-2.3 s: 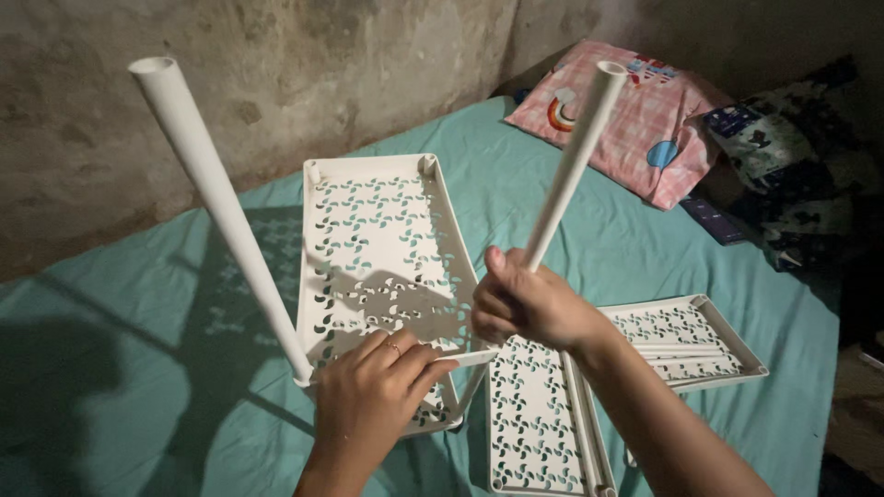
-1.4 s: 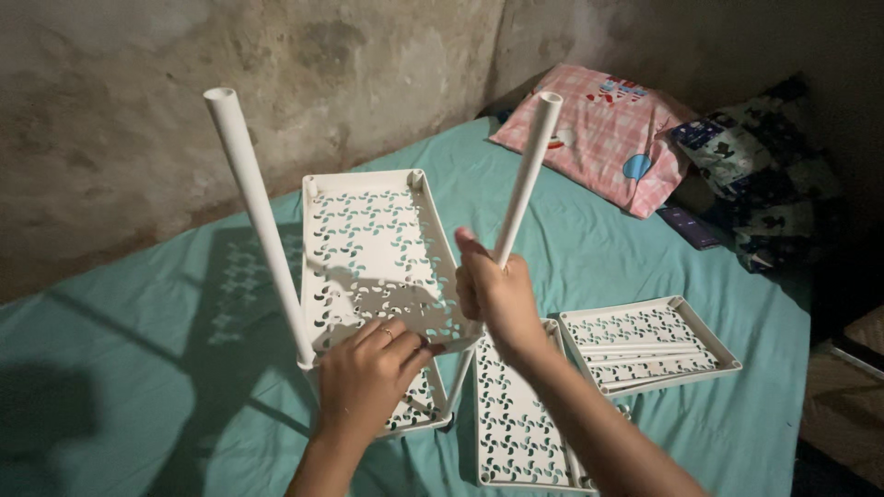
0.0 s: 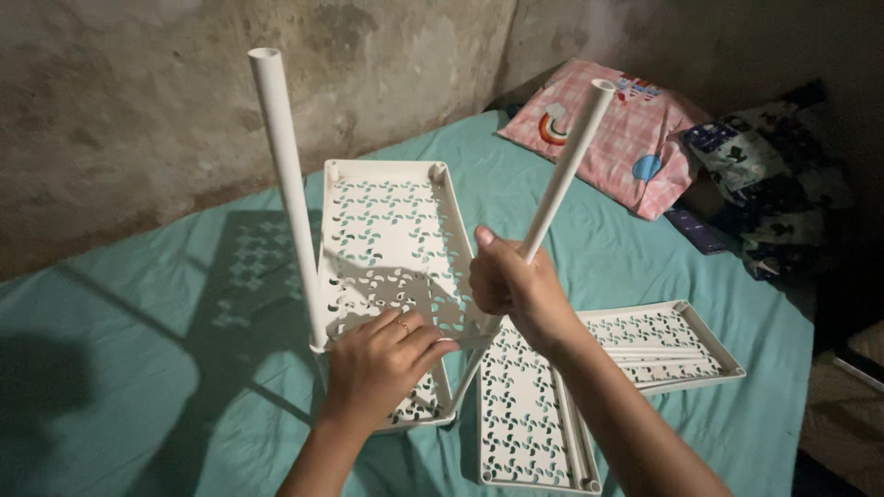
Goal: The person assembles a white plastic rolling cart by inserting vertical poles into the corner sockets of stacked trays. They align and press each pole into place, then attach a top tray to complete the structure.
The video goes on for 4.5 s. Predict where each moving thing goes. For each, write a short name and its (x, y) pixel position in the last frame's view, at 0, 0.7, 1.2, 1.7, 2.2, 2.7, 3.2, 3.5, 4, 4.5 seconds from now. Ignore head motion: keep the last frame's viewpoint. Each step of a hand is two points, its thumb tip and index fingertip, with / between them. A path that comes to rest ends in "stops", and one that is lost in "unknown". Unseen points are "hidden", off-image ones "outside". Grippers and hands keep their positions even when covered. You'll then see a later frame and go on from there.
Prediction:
white plastic rolling cart: (391, 269) (407, 266) (403, 264) (390, 260) (360, 268) (365, 269) (364, 273) (369, 279) (358, 272) (354, 274)
white plastic pole: (546, 211) (544, 224) (528, 223) (383, 178) (200, 183) (174, 176) (159, 191) (177, 230) (177, 268) (168, 265)
white plastic pole: (569, 421) (569, 421) (569, 421) (569, 421) (569, 421) (569, 421) (569, 421) (569, 421) (570, 423) (561, 405)
left hand: (453, 348)/(431, 344) (430, 364)/(414, 344) (486, 360)/(462, 339) (410, 336)/(381, 335) (312, 321)/(285, 331) (271, 297)/(209, 270) (447, 322)/(439, 277) (449, 328)/(472, 295) stops
right hand: (486, 230)/(514, 276) (495, 232)/(517, 288) (517, 288)/(480, 311) (452, 300)/(438, 282) (497, 276)/(487, 245) (495, 297)/(485, 263) (489, 305)/(483, 272) (503, 329)/(500, 280) (551, 410)/(565, 403) (554, 389)/(563, 395)

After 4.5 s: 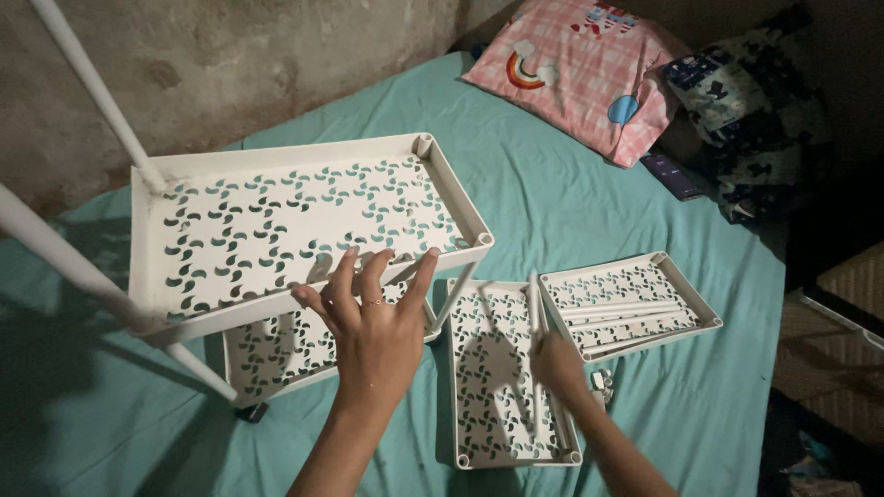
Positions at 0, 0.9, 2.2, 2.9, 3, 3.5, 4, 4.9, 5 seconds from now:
white plastic rolling cart: (301, 246) (273, 241) (289, 240) (277, 242) (278, 241) (280, 240) (279, 237) (285, 239) (287, 239)
white plastic pole: (58, 255) outside outside outside outside outside outside outside outside
white plastic pole: (536, 359) (581, 175) (507, 127) (515, 141) (515, 139) (528, 127) (567, 129) (541, 130) (540, 134)
left hand: (408, 297)/(431, 255) (361, 298)/(373, 273) (452, 297)/(447, 278) (436, 305)/(435, 287) (435, 305)/(433, 291) (439, 306)/(435, 284) (445, 302)/(441, 282) (447, 301)/(436, 284) (447, 301)/(437, 288)
right hand: (530, 342)/(539, 347) (568, 185)/(577, 176) (500, 188)/(510, 159) (491, 205)/(489, 181) (489, 206)/(486, 181) (450, 279)/(448, 258) (474, 245)/(467, 246) (462, 267)/(464, 243) (465, 270)/(465, 245)

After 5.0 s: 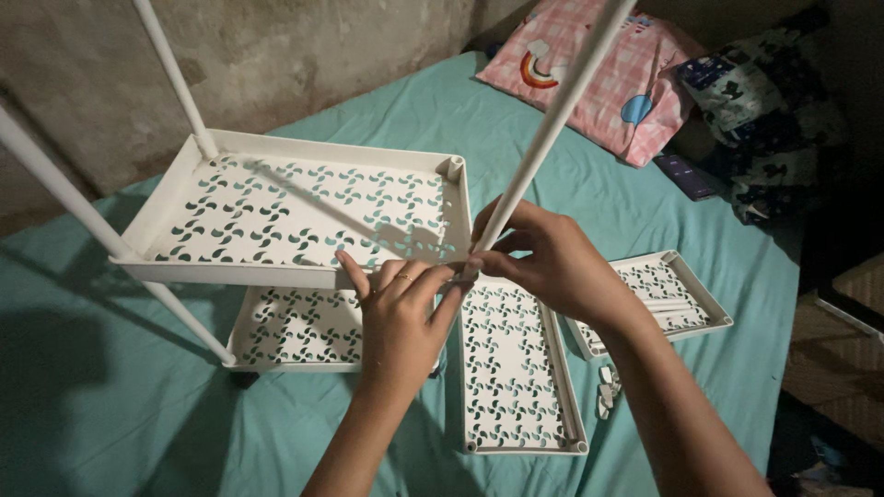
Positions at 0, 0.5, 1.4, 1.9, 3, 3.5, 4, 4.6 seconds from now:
white plastic rolling cart: (309, 229) (319, 237) (319, 239) (325, 234) (325, 229) (328, 237) (339, 236) (337, 238)
white plastic pole: (58, 189) (72, 190) (87, 218) (111, 218) (87, 180) (88, 205) (88, 175) (80, 152)
white plastic pole: (550, 130) (547, 147) (547, 152) (559, 152) (533, 144) (566, 164) (567, 170) (540, 158)
left hand: (459, 289)/(450, 277) (470, 297)/(463, 283) (474, 303)/(462, 292) (481, 300)/(475, 278) (467, 290)/(453, 282) (473, 310)/(461, 298) (482, 301)/(474, 287) (475, 298)/(462, 286)
right hand: (477, 259)/(477, 236) (479, 273)/(485, 250) (498, 184)/(510, 244) (492, 175)/(514, 226) (470, 189)/(494, 233) (485, 207)/(511, 261) (509, 186)/(504, 245) (475, 202)/(499, 246)

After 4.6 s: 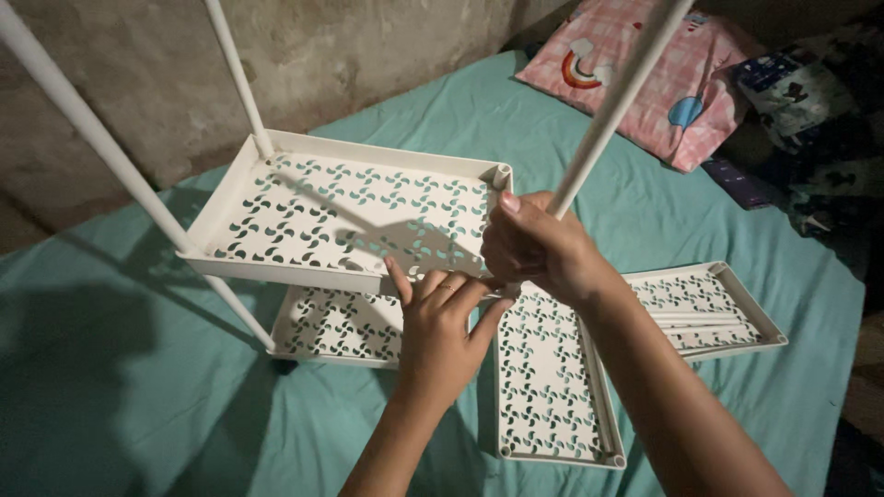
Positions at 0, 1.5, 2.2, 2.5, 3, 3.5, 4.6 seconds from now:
white plastic rolling cart: (359, 232) (365, 224) (367, 223) (362, 225) (356, 216) (350, 218) (344, 221)
white plastic pole: (90, 131) (155, 184) (150, 165) (160, 191) (190, 217) hidden hidden
white plastic pole: (593, 145) (586, 153) (583, 139) (588, 147) (546, 142) (515, 144) (496, 148)
left hand: (508, 304)/(494, 290) (507, 296)/(492, 287) (439, 295)/(453, 269) (420, 295)/(458, 266) (416, 290)/(438, 268) (403, 294)/(422, 269) (400, 292)/(409, 274)
right hand: (513, 195)/(538, 247) (612, 153)/(563, 222) (540, 143)/(553, 200) (544, 146)/(543, 207) (500, 153)/(488, 180) (458, 206)/(492, 238) (460, 185)/(467, 241)

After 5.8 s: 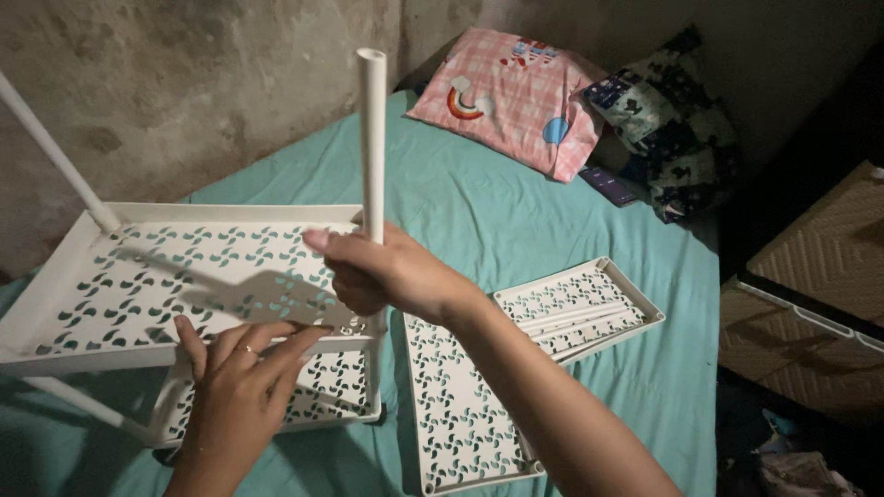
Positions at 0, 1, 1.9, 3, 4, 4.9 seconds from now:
white plastic rolling cart: (210, 293) (215, 291) (229, 303) (232, 289) (240, 288) (242, 287)
white plastic pole: hidden outside outside outside (26, 330) (22, 311)
white plastic pole: (374, 193) (390, 200) (417, 205) (405, 204) (419, 190) (422, 198)
left hand: (297, 364)/(317, 334) (291, 366)/(329, 320) (317, 370)/(339, 343) (314, 361)/(342, 321) (336, 355)/(346, 332) (330, 356)/(351, 326)
right hand: (311, 233)/(370, 266) (366, 197)/(357, 258) (381, 251)/(419, 287) (383, 203)/(365, 243) (357, 246)/(405, 279) (396, 214)/(374, 249)

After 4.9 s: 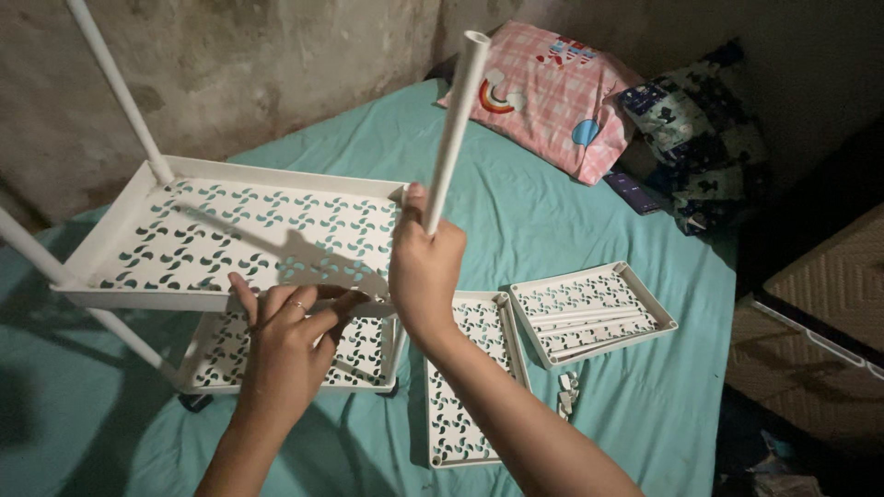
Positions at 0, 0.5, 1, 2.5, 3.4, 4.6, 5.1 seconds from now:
white plastic rolling cart: (251, 251) (249, 253) (258, 241) (275, 245) (281, 236) (274, 221) (271, 224)
white plastic pole: (30, 251) (16, 257) (43, 239) (27, 210) (51, 202) (66, 214) (62, 218)
white plastic pole: (442, 177) (434, 169) (437, 152) (464, 168) (480, 164) (464, 136) (468, 149)
left hand: (333, 330)/(357, 302) (339, 327)/(350, 306) (350, 310)/(357, 289) (358, 314)/(370, 294) (362, 307)/(378, 291) (407, 296)/(402, 285) (400, 307)/(406, 288)
right hand: (414, 191)/(388, 225) (380, 212)/(416, 252) (391, 177)/(423, 237) (420, 224)/(440, 256) (435, 171)/(425, 210) (448, 173)/(451, 217) (415, 192)/(420, 220)

